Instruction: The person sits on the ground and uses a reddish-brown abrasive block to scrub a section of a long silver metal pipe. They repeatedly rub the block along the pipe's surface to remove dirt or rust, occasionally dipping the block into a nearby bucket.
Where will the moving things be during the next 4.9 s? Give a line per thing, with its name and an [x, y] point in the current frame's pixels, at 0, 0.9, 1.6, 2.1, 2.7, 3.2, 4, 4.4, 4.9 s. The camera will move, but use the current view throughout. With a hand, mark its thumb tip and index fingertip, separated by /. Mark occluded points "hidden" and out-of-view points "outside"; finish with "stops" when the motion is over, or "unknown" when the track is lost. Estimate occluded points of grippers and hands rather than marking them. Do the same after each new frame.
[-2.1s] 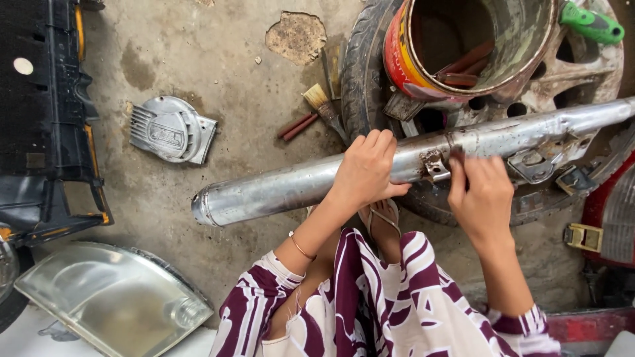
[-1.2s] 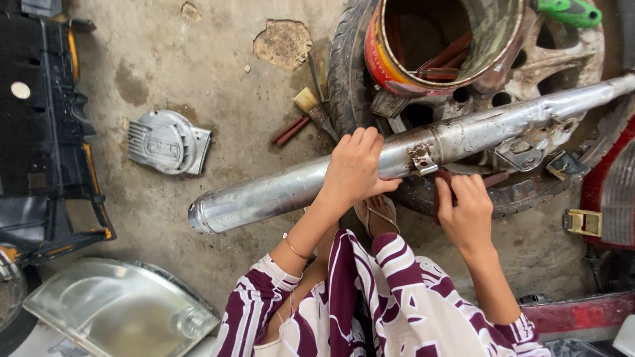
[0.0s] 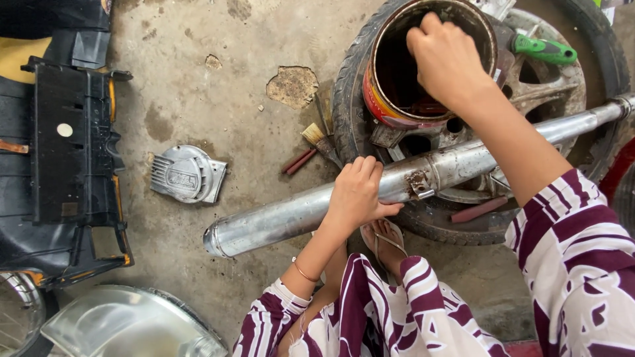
reddish-brown abrasive block: hidden [516, 151] [449, 176] [447, 188] [449, 196] [445, 177] [438, 172] [436, 151] [440, 167]
right hand: [431, 64]/[423, 49] [514, 159]/[523, 141] [438, 169]/[452, 176] [436, 181]/[452, 189] [438, 187]/[451, 196] [434, 172]/[451, 182] [430, 177]/[443, 179] [426, 153]/[443, 158] [437, 169]/[448, 176]

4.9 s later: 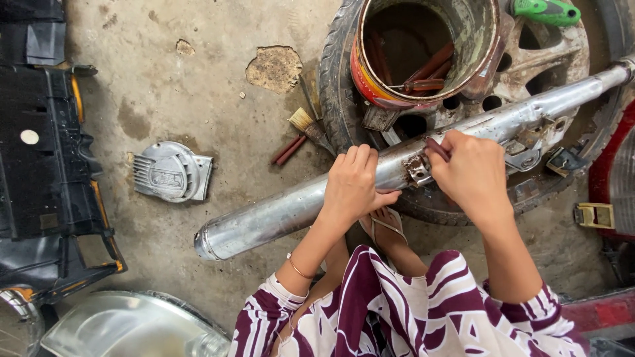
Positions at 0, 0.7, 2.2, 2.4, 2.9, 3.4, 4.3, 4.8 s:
reddish-brown abrasive block: [438, 150] [432, 135] [439, 134] [456, 170] [494, 136] [459, 142] [455, 118] [451, 119]
right hand: [434, 152]/[446, 159] [428, 139]/[440, 143] [432, 135]/[453, 144] [439, 170]/[457, 175] [481, 128]/[499, 137] [450, 144]/[460, 150] [452, 124]/[474, 140] [432, 146]/[472, 150]

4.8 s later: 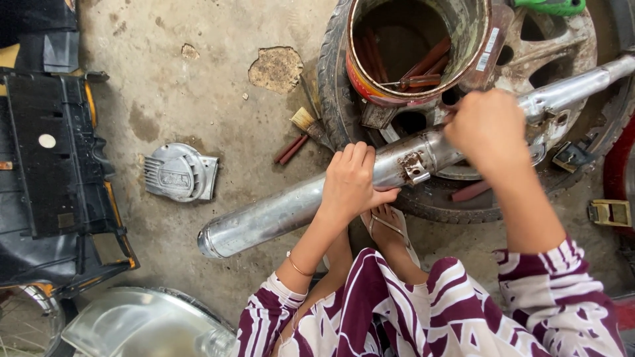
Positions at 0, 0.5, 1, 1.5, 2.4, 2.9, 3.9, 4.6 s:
long silver metal exhaust pipe: [409, 161] [409, 159] [409, 158] [409, 152] [408, 142] [405, 145] [409, 152] [408, 158]
reddish-brown abrasive block: [449, 114] [455, 127] [468, 141] [464, 149] [433, 155] [436, 135] [437, 156] [429, 142]
left hand: [399, 190]/[368, 159] [399, 190]/[367, 163] [402, 189]/[369, 152] [392, 183]/[366, 147] [391, 174]/[363, 145] [390, 180]/[362, 148] [395, 186]/[366, 149] [402, 190]/[369, 153]
right hand: [431, 142]/[471, 145] [454, 125]/[463, 143] [456, 138]/[473, 156] [454, 140]/[463, 160] [422, 145]/[433, 169] [424, 129]/[444, 151] [431, 158]/[447, 177] [418, 147]/[435, 154]

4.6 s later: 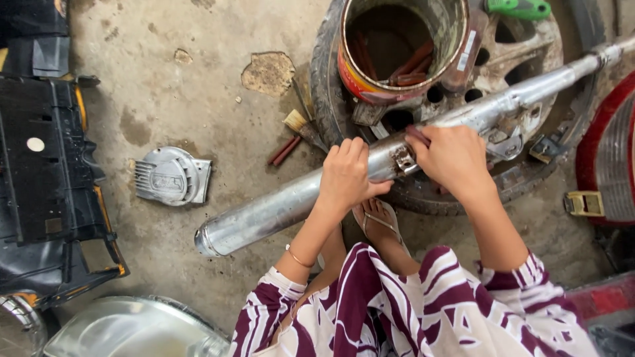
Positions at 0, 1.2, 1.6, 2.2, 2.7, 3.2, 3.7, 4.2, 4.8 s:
reddish-brown abrasive block: [419, 137] [420, 137] [455, 145] [450, 142] [427, 142] [411, 150] [409, 148] [409, 143] [428, 145]
right hand: [409, 142]/[425, 148] [410, 143]/[427, 149] [456, 119]/[451, 132] [457, 133]/[450, 114] [424, 140]/[418, 131] [428, 153]/[415, 149] [431, 151]/[414, 146] [422, 148]/[415, 145] [443, 155]/[430, 146]

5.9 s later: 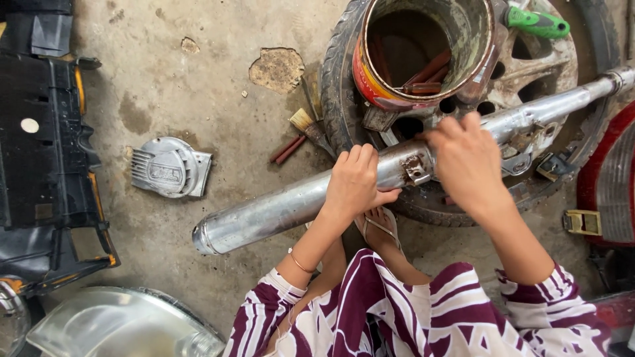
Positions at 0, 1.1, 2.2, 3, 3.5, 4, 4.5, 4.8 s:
reddish-brown abrasive block: [425, 138] [430, 135] [423, 143] [386, 160] [430, 164] [431, 166] [418, 169] [390, 182]
right hand: [442, 143]/[432, 142] [442, 137]/[440, 136] [434, 153]/[430, 149] [400, 160]/[400, 166] [438, 166]/[426, 156] [438, 164]/[423, 165] [427, 168]/[425, 166] [403, 180]/[405, 179]

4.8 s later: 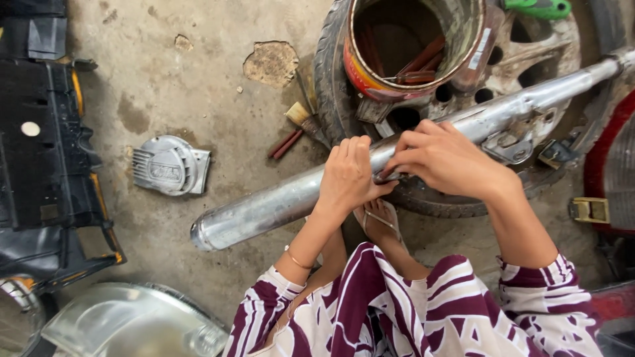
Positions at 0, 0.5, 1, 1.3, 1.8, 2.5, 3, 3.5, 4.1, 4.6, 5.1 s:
reddish-brown abrasive block: [385, 176] [420, 137] [428, 160] [427, 156] [405, 127] [423, 140] [424, 153] [407, 133] [410, 147] [395, 156] [386, 157]
right hand: [398, 174]/[401, 172] [414, 141]/[421, 136] [427, 158]/[433, 152] [424, 157]/[430, 155] [403, 131]/[409, 124] [423, 136]/[434, 145] [421, 150]/[431, 160] [409, 128]/[417, 132] [422, 145]/[412, 140] [405, 148]/[396, 152] [397, 150]/[393, 154]

